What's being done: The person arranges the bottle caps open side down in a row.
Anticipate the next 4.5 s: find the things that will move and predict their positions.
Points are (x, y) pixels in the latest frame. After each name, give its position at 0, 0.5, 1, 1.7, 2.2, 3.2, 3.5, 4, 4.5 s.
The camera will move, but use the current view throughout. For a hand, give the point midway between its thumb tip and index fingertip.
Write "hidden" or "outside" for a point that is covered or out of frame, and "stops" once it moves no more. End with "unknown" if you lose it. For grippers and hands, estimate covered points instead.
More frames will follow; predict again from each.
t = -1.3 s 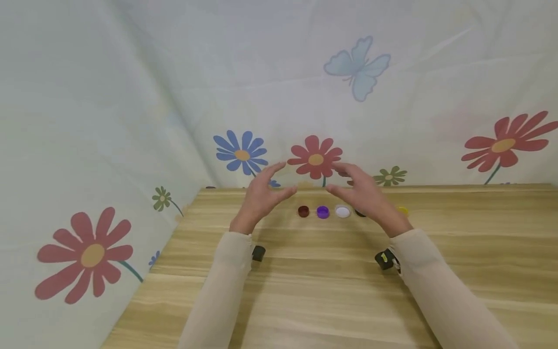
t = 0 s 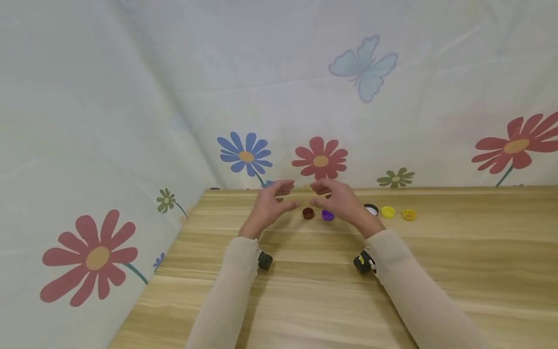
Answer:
dark red bottle cap: (308, 213) (308, 213) (308, 213) (307, 213) (308, 213) (306, 205) (303, 202) stops
left hand: (291, 191) (292, 197) (294, 205) (298, 210) (300, 212) (300, 206) (298, 202) stops
right hand: (305, 193) (304, 198) (304, 204) (304, 209) (303, 211) (301, 203) (300, 202) stops

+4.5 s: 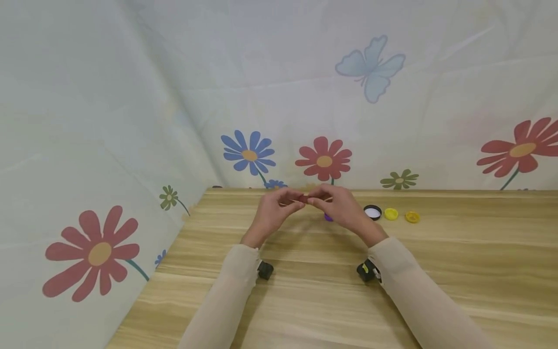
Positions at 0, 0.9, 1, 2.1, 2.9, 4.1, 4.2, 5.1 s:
dark red bottle cap: (303, 199) (306, 198) (306, 199) (307, 200) (303, 212) (302, 227) stops
left hand: (298, 199) (299, 197) (299, 198) (301, 202) (295, 214) (295, 226) stops
right hand: (302, 199) (304, 197) (304, 196) (303, 201) (299, 215) (299, 227) stops

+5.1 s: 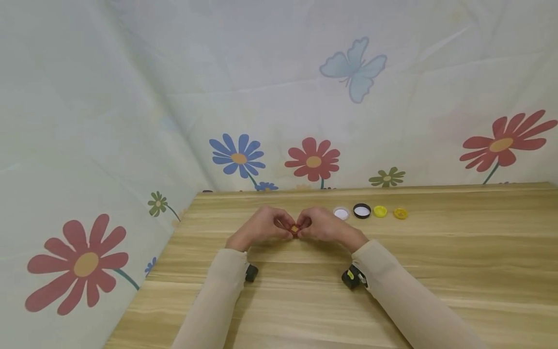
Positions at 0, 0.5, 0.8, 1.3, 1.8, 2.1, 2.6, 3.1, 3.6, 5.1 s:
left hand: (288, 230) (287, 229) (286, 229) (292, 214) (303, 204) (309, 202) (310, 204) (311, 208) stops
right hand: (293, 231) (294, 229) (294, 229) (301, 214) (316, 200) (319, 200) (319, 201) (321, 205) (319, 208) (315, 211)

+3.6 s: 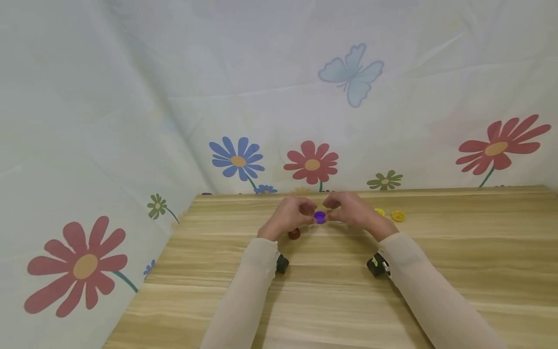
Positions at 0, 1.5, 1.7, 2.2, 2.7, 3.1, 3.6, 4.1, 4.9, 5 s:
purple bottle cap: (320, 217) (318, 213) (317, 212) (318, 208) stops

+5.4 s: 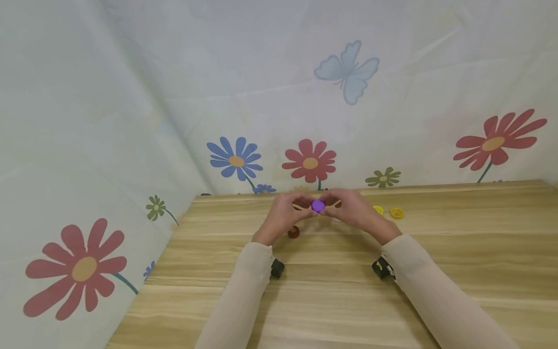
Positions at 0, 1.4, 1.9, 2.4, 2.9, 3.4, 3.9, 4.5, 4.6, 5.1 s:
purple bottle cap: (317, 207) (316, 221) (316, 224) (317, 227) stops
left hand: (311, 206) (309, 220) (309, 224) (310, 227) (310, 228) (310, 228) (310, 229) (308, 225) (308, 221) (316, 208)
right hand: (312, 207) (311, 221) (312, 224) (313, 227) (314, 227) (314, 228) (314, 228) (313, 224) (312, 220) (319, 206)

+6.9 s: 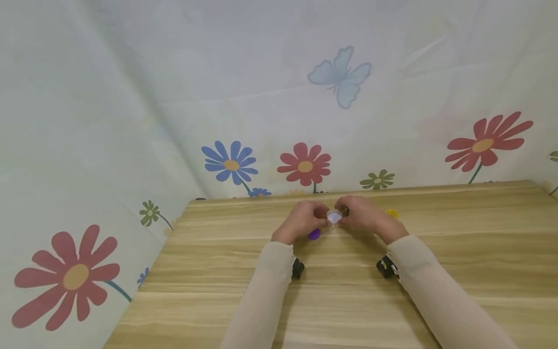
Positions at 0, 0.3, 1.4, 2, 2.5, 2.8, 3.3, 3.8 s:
white bottle cap: (334, 217) (334, 217) (327, 209) (329, 206) stops
left hand: (323, 216) (324, 217) (318, 209) (319, 206) (319, 203) (321, 204) stops
right hand: (330, 215) (330, 215) (326, 208) (327, 206) (328, 202) (329, 201) (328, 205) (328, 207)

